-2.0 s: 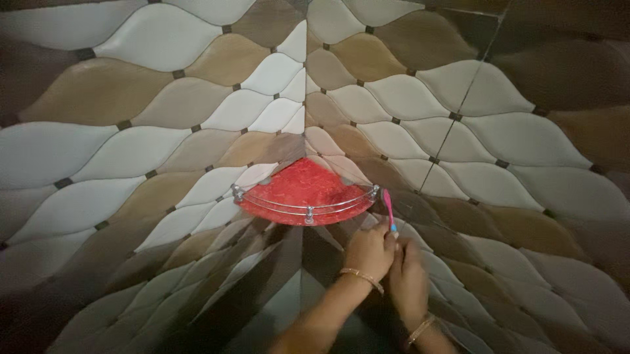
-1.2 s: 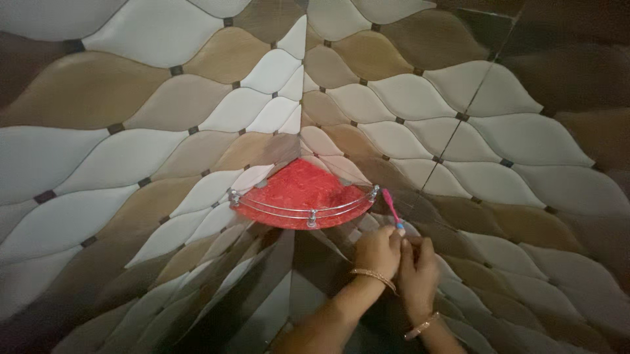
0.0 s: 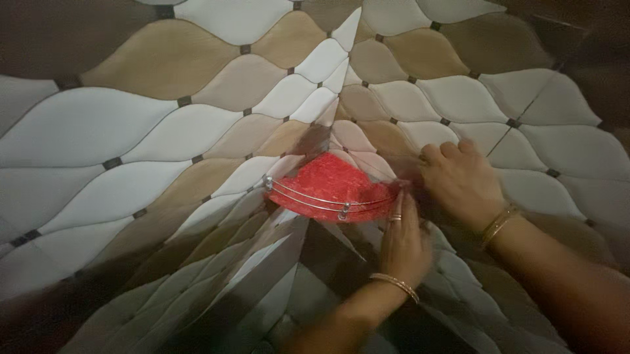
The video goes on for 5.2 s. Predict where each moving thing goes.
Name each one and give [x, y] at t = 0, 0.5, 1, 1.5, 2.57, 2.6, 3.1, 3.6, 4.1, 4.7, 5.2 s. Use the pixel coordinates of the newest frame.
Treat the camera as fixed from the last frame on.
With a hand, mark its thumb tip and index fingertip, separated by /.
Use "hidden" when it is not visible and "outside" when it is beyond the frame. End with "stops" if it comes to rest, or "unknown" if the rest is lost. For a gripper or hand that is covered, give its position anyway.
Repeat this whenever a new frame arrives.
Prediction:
pink and blue toothbrush: [413, 184] [396, 174] [380, 165] [362, 153] hidden hidden hidden hidden hidden hidden hidden
left hand: [426, 222]/[407, 188] [439, 231]/[420, 194] [425, 213]/[381, 158] [415, 203]/[364, 149] [367, 169]/[347, 135] [367, 168]/[350, 136] [395, 158]/[397, 157] [401, 145]/[400, 156] [383, 126]/[376, 157] [364, 122]/[371, 129] [341, 121]/[344, 123]
right hand: [424, 183]/[431, 175] [433, 175]/[430, 172] [414, 172]/[413, 164] [384, 161]/[383, 149] [361, 151]/[358, 134] [364, 153]/[361, 136] [424, 162]/[423, 155] [430, 153]/[432, 151] [407, 129]/[412, 122] [380, 124]/[389, 125] [363, 140]/[362, 129]

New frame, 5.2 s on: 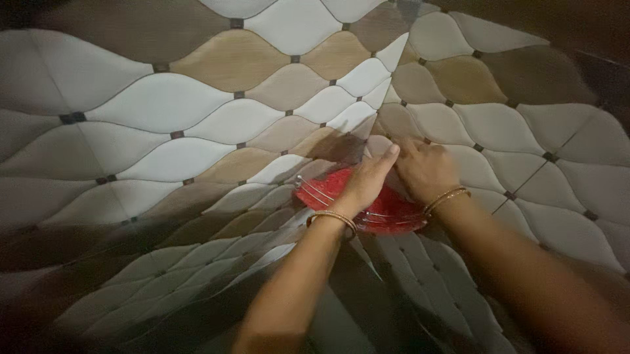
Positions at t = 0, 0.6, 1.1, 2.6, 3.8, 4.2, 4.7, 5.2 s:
pink and blue toothbrush: hidden hidden [399, 174] [431, 167] hidden [457, 188] [472, 210] [472, 239]
left hand: [393, 150]/[393, 153] [388, 146]/[393, 151] [395, 149]/[400, 156] [420, 166]/[422, 160] [455, 192]/[464, 179] [462, 200]/[474, 187] [483, 243]/[492, 213] [493, 289]/[489, 241]
right hand: [409, 171]/[410, 161] [395, 159]/[398, 154] [415, 167]/[413, 162] [454, 163]/[449, 156] [475, 198]/[475, 188] [500, 210]/[490, 195] [502, 247]/[502, 222] [496, 263]/[494, 246]

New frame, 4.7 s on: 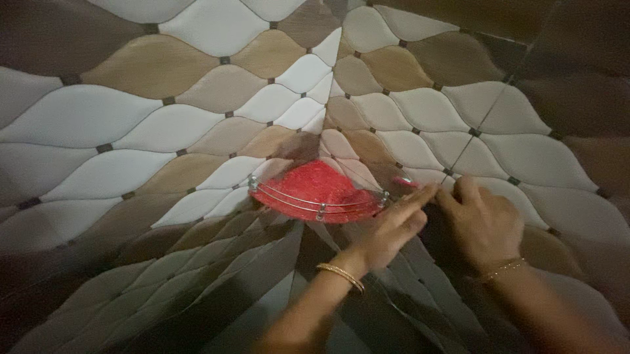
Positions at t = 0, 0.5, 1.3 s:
pink and blue toothbrush: [418, 186] [420, 214] [415, 215]
left hand: [423, 218]/[434, 187] [435, 260]/[433, 214] [437, 268]/[424, 216]
right hand: [447, 217]/[445, 195] [442, 234]/[440, 218] [441, 245]/[431, 222]

